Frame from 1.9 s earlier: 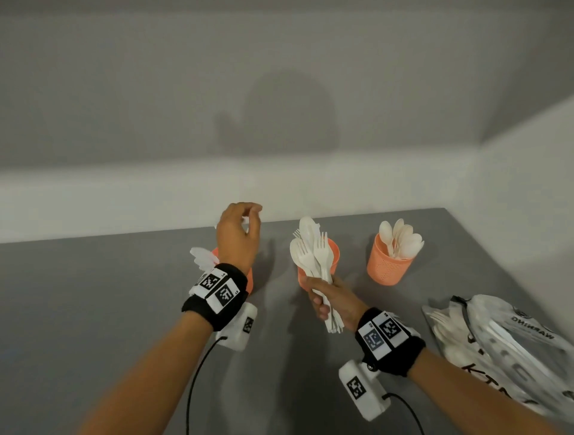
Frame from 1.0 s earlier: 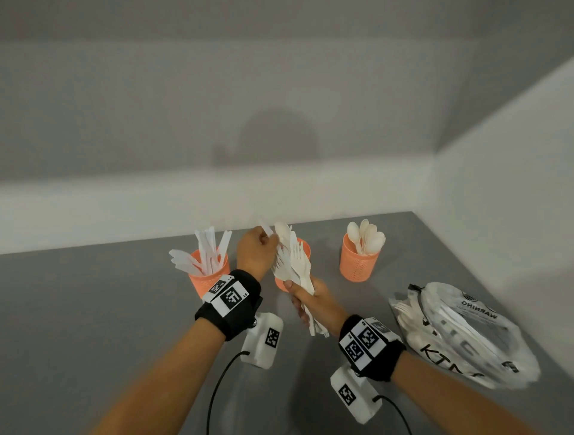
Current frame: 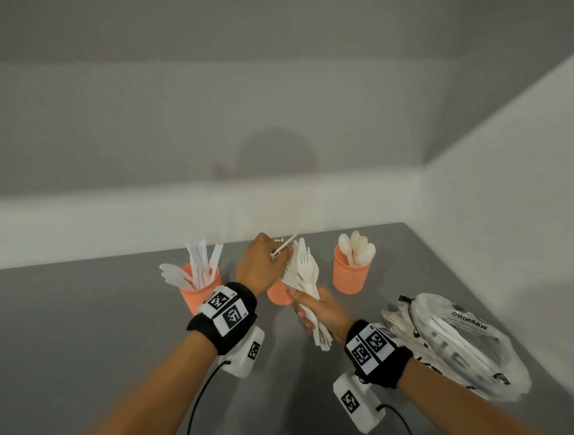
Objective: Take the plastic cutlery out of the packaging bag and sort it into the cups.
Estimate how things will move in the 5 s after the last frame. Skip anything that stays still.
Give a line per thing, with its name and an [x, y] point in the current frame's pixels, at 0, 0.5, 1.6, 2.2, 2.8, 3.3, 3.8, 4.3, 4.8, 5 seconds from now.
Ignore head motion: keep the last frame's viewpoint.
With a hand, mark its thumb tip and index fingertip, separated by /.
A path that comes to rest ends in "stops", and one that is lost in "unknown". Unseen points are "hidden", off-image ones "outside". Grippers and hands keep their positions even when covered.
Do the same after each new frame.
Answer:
bunch of white plastic cutlery: [308, 290] [309, 289] [293, 305] [304, 294] [298, 292] [303, 291] [303, 286] [314, 287] [302, 271] [299, 271]
bunch of white plastic knives: [283, 247] [274, 221] [268, 323] [260, 300] [263, 287] [261, 295] [259, 292] [198, 269] [195, 248] [201, 256]
left hand: [287, 243]/[284, 260] [285, 217]/[282, 227] [303, 275]/[302, 279] [259, 274]/[271, 270] [275, 262]/[283, 274] [278, 267]/[282, 278] [274, 264]/[281, 273] [194, 241]/[197, 248] [205, 228]/[204, 245] [207, 244]/[201, 238]
right hand: [288, 289]/[289, 294] [289, 292]/[292, 291] [272, 310]/[280, 316] [291, 273]/[286, 282] [279, 280]/[272, 292] [285, 278]/[281, 285] [282, 283]/[275, 286] [295, 278]/[293, 289] [286, 259]/[292, 275] [283, 260]/[289, 276]

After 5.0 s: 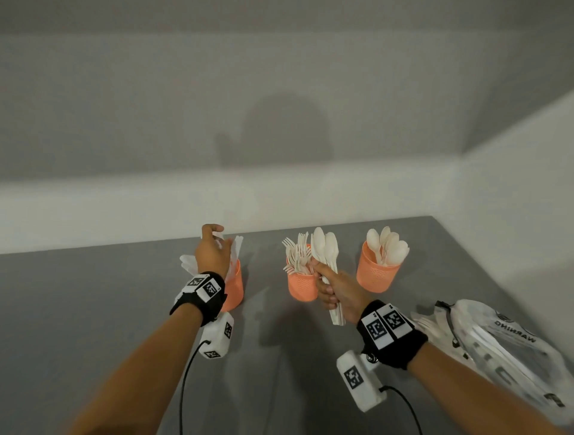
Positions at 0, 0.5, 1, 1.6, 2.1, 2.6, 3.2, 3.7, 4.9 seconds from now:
bunch of white plastic cutlery: [330, 272] [323, 286] [317, 287] [344, 293] [346, 292] [346, 285] [345, 289] [341, 289] [391, 230]
bunch of white plastic forks: hidden hidden hidden hidden hidden [309, 274] [292, 280] [304, 287] [314, 238]
left hand: [228, 237]/[222, 230] [275, 228]/[275, 224] [328, 268]/[326, 270] [347, 272]/[337, 272] [322, 271]/[334, 283] [337, 266]/[333, 269] [287, 252]/[300, 263] [331, 267]/[328, 272] [325, 227]/[318, 243]
right hand: [312, 259]/[319, 277] [305, 274]/[312, 290] [313, 298]/[319, 282] [331, 284]/[332, 306] [332, 280]/[322, 301] [330, 280]/[332, 297] [342, 273]/[330, 281] [341, 288]/[334, 290] [400, 209]/[376, 233]

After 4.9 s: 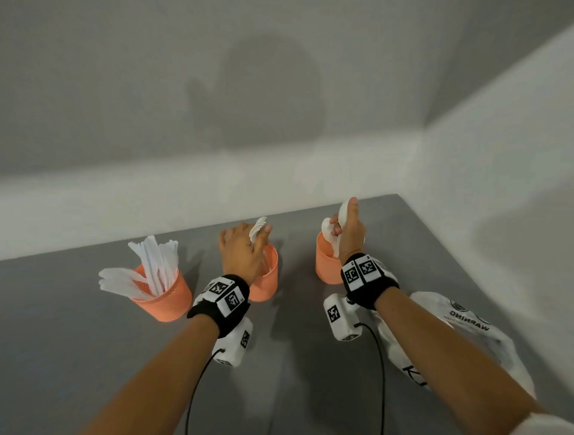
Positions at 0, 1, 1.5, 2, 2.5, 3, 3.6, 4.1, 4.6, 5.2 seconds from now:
printed plastic packaging bag: [459, 343] [459, 343] [459, 343] [444, 355] [444, 357] [414, 365] [420, 364] [433, 360] [454, 370] [467, 380]
bunch of white plastic cutlery: hidden hidden hidden hidden [424, 332] [403, 335] [405, 334] [420, 329] [439, 325] [477, 329]
left hand: [265, 225]/[265, 241] [286, 236]/[262, 219] [296, 214]/[278, 193] [408, 301]/[412, 292] [400, 337]/[397, 314] [370, 332]/[376, 316] [375, 337]/[378, 312] [383, 328]/[383, 300] [396, 327]/[395, 298] [409, 333]/[414, 305]
right hand: [351, 197]/[326, 225] [331, 232]/[344, 215] [343, 217]/[346, 207] [452, 326]/[450, 332] [435, 343]/[435, 316] [404, 357]/[402, 326] [410, 359]/[406, 318] [427, 356]/[414, 311] [436, 348]/[431, 318] [455, 333]/[457, 316]

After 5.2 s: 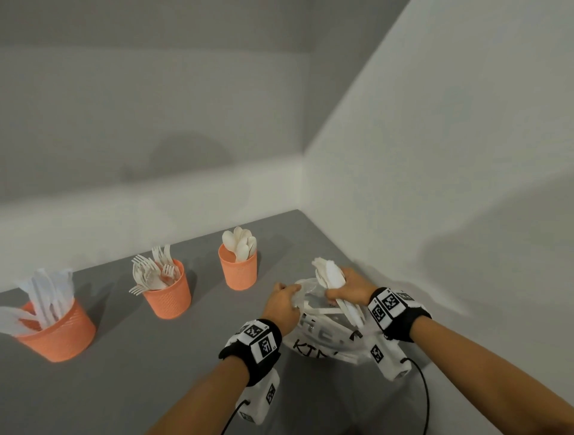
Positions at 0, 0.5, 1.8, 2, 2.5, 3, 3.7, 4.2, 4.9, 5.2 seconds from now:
printed plastic packaging bag: [329, 326] [331, 330] [334, 314] stops
bunch of white plastic cutlery: [338, 290] [341, 286] [144, 274] [99, 295] [92, 307] [127, 303] [140, 300] [112, 321] [115, 302] [125, 301]
bunch of white plastic knives: hidden hidden hidden hidden hidden hidden [80, 309] [88, 328] [59, 305] [52, 280]
left hand: [294, 306]/[298, 285] [313, 318]/[326, 293] [133, 325]/[152, 303] [128, 327]/[129, 310] [123, 325]/[121, 342] [100, 289]/[99, 293] [69, 288]/[75, 286] [121, 289]/[127, 291] [84, 265]/[82, 278] [69, 263]/[71, 274]
right hand: [326, 298]/[324, 283] [327, 284]/[328, 280] [118, 287]/[123, 286] [71, 310]/[70, 319] [66, 323]/[48, 350] [99, 315]/[108, 312] [115, 299]/[117, 307] [89, 338]/[93, 349] [90, 304]/[99, 313] [105, 310]/[111, 311]

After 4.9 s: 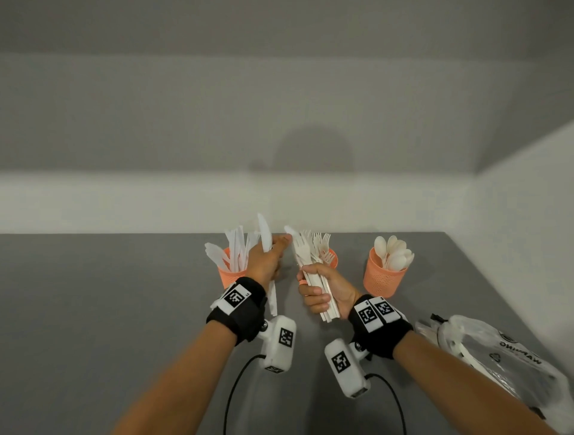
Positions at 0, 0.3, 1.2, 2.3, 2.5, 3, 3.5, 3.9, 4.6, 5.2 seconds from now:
bunch of white plastic cutlery: [313, 274] [309, 274] [320, 268] [321, 258] [320, 257] [318, 257] [324, 265] [333, 271] [342, 268] [347, 288]
bunch of white plastic knives: [268, 260] [264, 239] [234, 237] hidden hidden hidden hidden hidden hidden hidden
left hand: [288, 235]/[286, 245] [276, 230]/[277, 238] [237, 213]/[238, 226] [254, 238]/[242, 229] [256, 235]/[239, 220] [316, 244]/[307, 251] [325, 258]/[317, 273] [320, 263]/[331, 269] [335, 262]/[341, 267] [349, 250]/[336, 269]
right hand: [298, 269]/[298, 278] [293, 275]/[298, 279] [301, 263]/[308, 274] [305, 252]/[309, 263] [306, 250]/[308, 261] [302, 259]/[309, 248] [308, 271]/[322, 248] [328, 264]/[323, 261] [330, 268]/[328, 271] [330, 283]/[344, 294]

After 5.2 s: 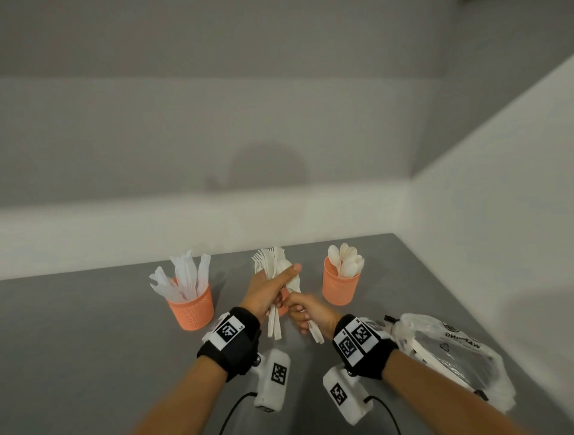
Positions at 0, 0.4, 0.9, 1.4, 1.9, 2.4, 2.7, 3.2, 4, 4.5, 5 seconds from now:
printed plastic packaging bag: [448, 360] [448, 360] [448, 360] [448, 360] [448, 360] [448, 360] [448, 360] [448, 360] [449, 371] [433, 372] [438, 372]
bunch of white plastic cutlery: [300, 303] [304, 284] [363, 241] [349, 244] [341, 260] hidden hidden hidden hidden hidden hidden
bunch of white plastic forks: [273, 291] [284, 278] [259, 235] [279, 243] [280, 257] [285, 261] hidden hidden hidden hidden hidden
bunch of white plastic cutlery: hidden hidden hidden hidden hidden hidden hidden hidden [423, 351] [403, 352] [405, 343]
left hand: [298, 265]/[287, 286] [311, 264]/[304, 270] [265, 218]/[266, 236] [284, 231]/[284, 240] [289, 255]/[279, 241] [294, 247]/[286, 235] [301, 259]/[286, 243] [310, 245]/[294, 220] [406, 349]/[407, 335] [389, 359]/[389, 337] [391, 341]/[389, 320]
right hand: [284, 300]/[297, 310] [292, 277]/[287, 272] [353, 216]/[360, 237] [337, 223]/[339, 245] [332, 250]/[339, 251] [325, 251]/[329, 239] [320, 257]/[330, 239] [322, 251]/[330, 235] [431, 369]/[433, 354] [409, 369]/[410, 349] [412, 367]/[412, 341]

